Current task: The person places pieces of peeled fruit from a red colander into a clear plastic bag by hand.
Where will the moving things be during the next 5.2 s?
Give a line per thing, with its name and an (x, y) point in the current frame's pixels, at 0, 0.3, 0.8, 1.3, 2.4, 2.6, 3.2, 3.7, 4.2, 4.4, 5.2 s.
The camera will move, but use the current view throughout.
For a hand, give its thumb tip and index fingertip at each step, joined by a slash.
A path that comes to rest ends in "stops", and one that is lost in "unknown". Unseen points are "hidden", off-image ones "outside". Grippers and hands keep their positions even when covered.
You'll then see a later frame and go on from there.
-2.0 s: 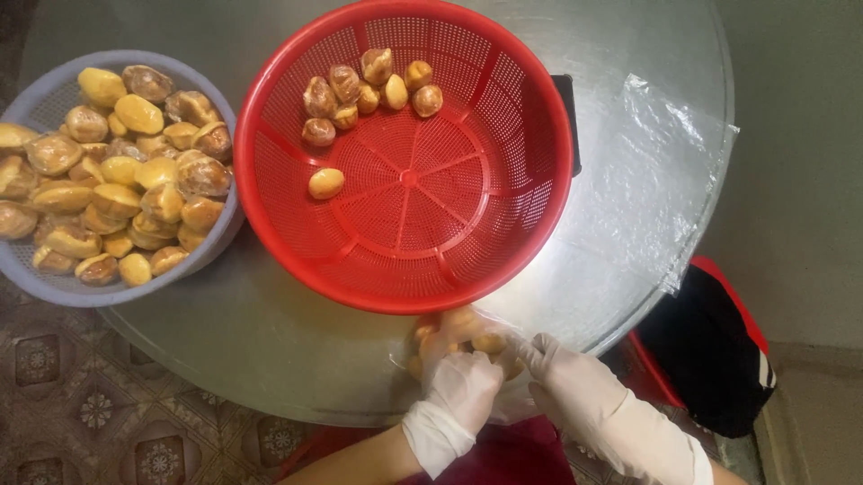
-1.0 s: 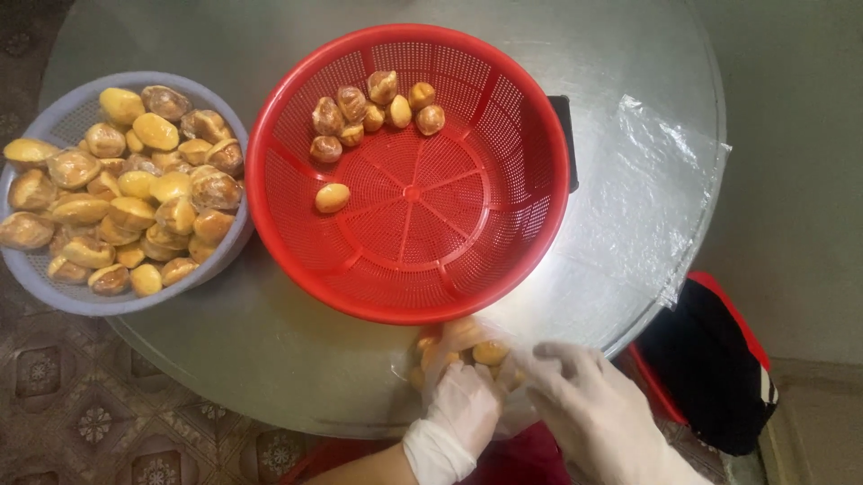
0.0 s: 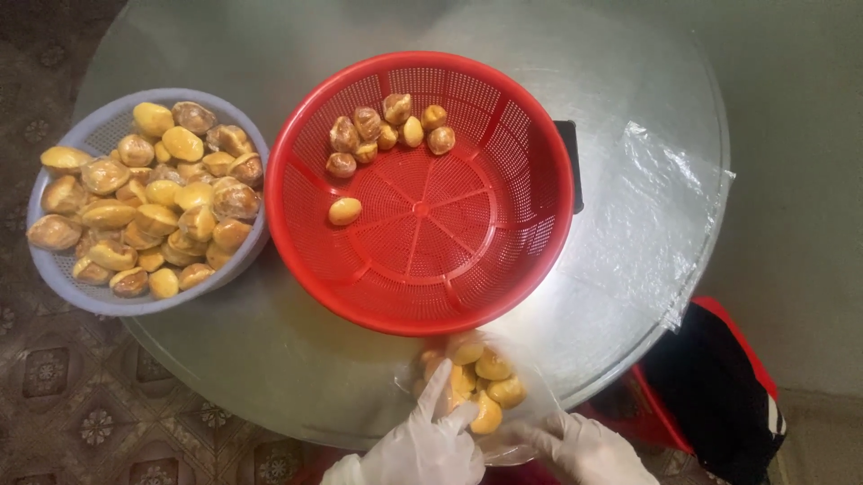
clear plastic bag: (485, 396) (498, 399) (482, 391) (475, 395) (475, 392) (476, 394) (479, 390) (455, 387) (463, 383) (466, 377) hidden
oval yellow peeled fruit: (344, 210) (344, 210) (350, 204) (404, 237) hidden hidden (473, 383) (460, 385) (460, 385) (460, 385) hidden
left hand: (449, 441)/(451, 450) (447, 400)/(459, 386) (350, 203)/(349, 200) (414, 255)/(416, 221) (485, 366)/(485, 391) (463, 396)/(469, 395) (484, 388)/(478, 394) (419, 398)/(427, 361) (451, 384)/(428, 348) (440, 388)/(448, 360) unknown
right hand: (543, 462)/(515, 415) (532, 449)/(510, 440) (519, 457)/(510, 445) (531, 449)/(520, 416) (515, 395)/(501, 362) (521, 409)/(508, 368) (519, 400)/(507, 372) (462, 386)/(470, 396) (496, 402)/(481, 380) (514, 364)/(542, 335) (442, 168)/(433, 138)

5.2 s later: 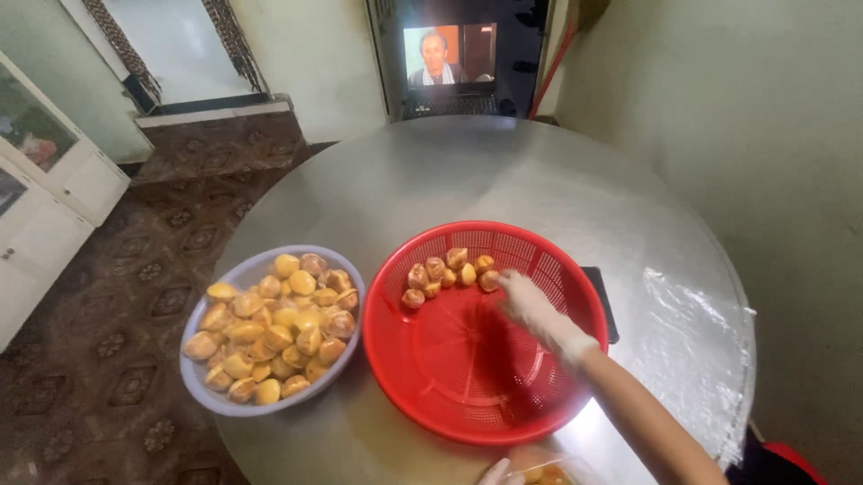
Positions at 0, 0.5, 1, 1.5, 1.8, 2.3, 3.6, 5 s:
small golden peeled fruit: (484, 264) (480, 265) (504, 279) (628, 418) (619, 452) hidden hidden hidden
round brownish peeled fruit: (489, 280) (489, 280) (489, 280) (489, 280) (489, 280) (489, 280) (489, 280) (525, 312)
right hand: (504, 305)/(496, 282) (480, 284)/(474, 265) (507, 272)/(493, 265) (627, 433)/(618, 399) (616, 469)/(611, 437) outside (535, 377)/(525, 365) (517, 328)/(507, 306)

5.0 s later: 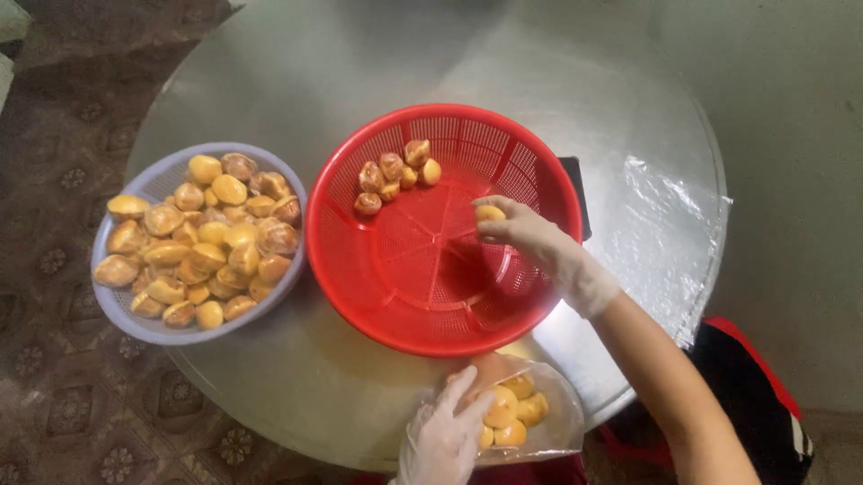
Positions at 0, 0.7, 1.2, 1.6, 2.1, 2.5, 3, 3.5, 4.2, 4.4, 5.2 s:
clear plastic bag: (515, 410) (506, 401) (496, 405) (490, 406) (486, 411) (495, 411) (500, 407) (508, 402) (504, 398) (521, 409) (521, 409)
round brownish peeled fruit: (489, 216) (524, 438) hidden hidden hidden hidden hidden hidden hidden hidden hidden
large brown-and-yellow peeled fruit: (371, 176) (371, 176) (371, 176) (371, 176) (371, 176) (371, 176) (371, 176) (379, 182) (390, 191) (470, 249) (531, 363)
left hand: (473, 424)/(488, 393) (455, 423)/(478, 374) (455, 424)/(482, 377) (453, 427)/(478, 374) (462, 422)/(477, 373) (457, 422)/(476, 374) (404, 297)/(418, 274) (376, 176)/(377, 164) (397, 200)/(399, 198) (464, 251)/(475, 243) (521, 371)/(525, 298)
right hand: (480, 233)/(470, 207) (523, 462)/(505, 416) (479, 398)/(461, 359) (486, 386)/(480, 375) (491, 407)/(483, 375) (536, 415)/(525, 384) (548, 387)/(546, 374) (535, 380)/(519, 370) (557, 411)/(537, 382) (558, 391)/(561, 352) (531, 389)/(524, 336)

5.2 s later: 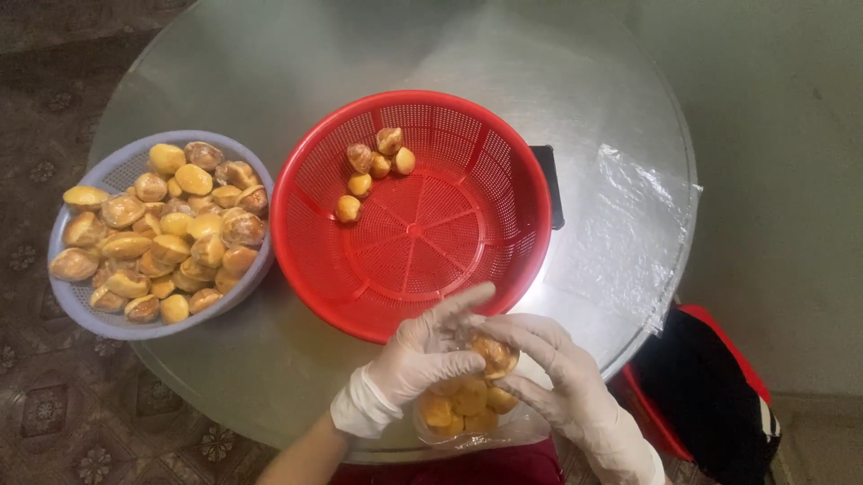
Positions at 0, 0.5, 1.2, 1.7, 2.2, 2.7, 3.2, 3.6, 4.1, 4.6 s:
clear plastic bag: (472, 410) (472, 410) (472, 410) (478, 387) (481, 387) (491, 385) (494, 377) (501, 379) (507, 376) (503, 385)
large brown-and-yellow peeled fruit: (492, 354) (501, 365) (420, 347) (502, 392) hidden hidden hidden hidden hidden hidden
left hand: (482, 363)/(488, 289) (507, 402)/(508, 321) (404, 359)/(406, 315) (495, 410)/(509, 366) (492, 397)/(483, 394) (493, 393)/(498, 393) (468, 371)/(477, 369) (471, 361)/(478, 355) (481, 369)/(486, 366) (479, 367)/(482, 361)
right hand: (493, 381)/(485, 328) (508, 345)/(497, 308) (531, 403)/(510, 397) (512, 359)/(492, 355) (501, 358)/(479, 366) (500, 357)/(500, 396) (507, 362)/(501, 389) (494, 352)/(490, 387) (502, 348)/(513, 386) (540, 406)/(496, 359)

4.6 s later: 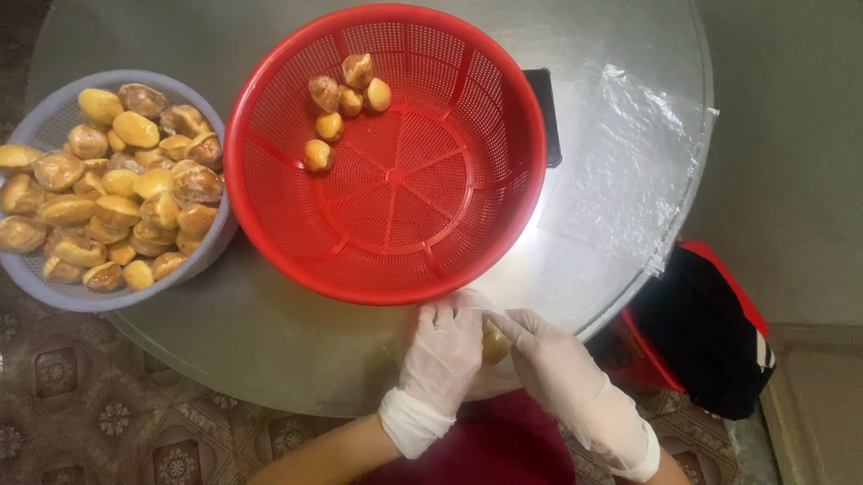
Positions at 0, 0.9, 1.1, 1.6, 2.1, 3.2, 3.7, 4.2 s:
clear plastic bag: (483, 345) (458, 354) (455, 363) (459, 363) (458, 359) (448, 347) stops
small brown-and-yellow peeled fruit: (317, 155) (317, 155) (317, 155) (342, 167) (374, 183) hidden hidden hidden
left hand: (463, 322)/(467, 315) (480, 388)/(482, 382) (364, 217)/(376, 207) (336, 160)/(321, 149) (390, 202)/(374, 150) (499, 341)/(503, 337) (495, 347)/(509, 330) (489, 340)/(498, 340)
right hand: (529, 356)/(483, 311) (466, 322)/(468, 318) (460, 328)/(459, 313) (501, 356)/(486, 328) (513, 367)/(496, 332) (531, 364)/(498, 322) (535, 365)/(497, 322) (536, 370)/(504, 322)

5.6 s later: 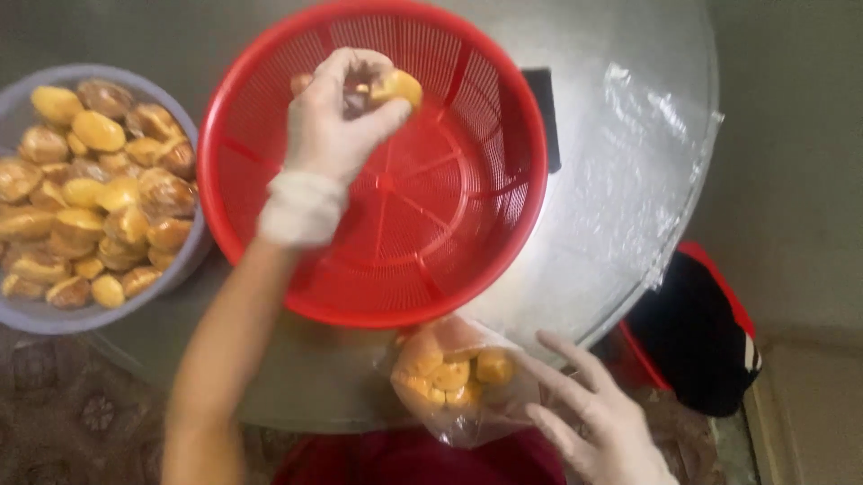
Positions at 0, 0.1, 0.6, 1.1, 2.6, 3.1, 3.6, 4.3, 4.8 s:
clear plastic bag: (461, 380) (458, 379) (462, 380) (458, 378) (471, 383) (458, 369) (426, 365) (451, 378) (457, 376)
brown-patched yellow peeled fruit: (395, 92) (422, 184) (486, 402) (487, 400) (485, 399) hidden hidden hidden hidden
small pale yellow peeled fruit: (363, 94) (363, 94) (363, 94) (363, 94) (363, 94) (362, 90) (391, 180) (460, 397) (446, 408)
left hand: (402, 109)/(387, 85) (422, 201)/(411, 153) (488, 412)/(485, 399) (482, 365)/(490, 386) (443, 430)/(449, 441) (414, 395)/(445, 391) (389, 411)/(407, 402) (416, 444)/(434, 448) (436, 444)/(446, 439)
right hand: (530, 413)/(523, 360) (541, 432)/(529, 388) (511, 455)/(481, 441) (507, 450)/(474, 441) (467, 259)/(441, 227) (389, 107)/(353, 74) (373, 102)/(379, 101) (460, 402)/(428, 378) (424, 378)/(425, 396)

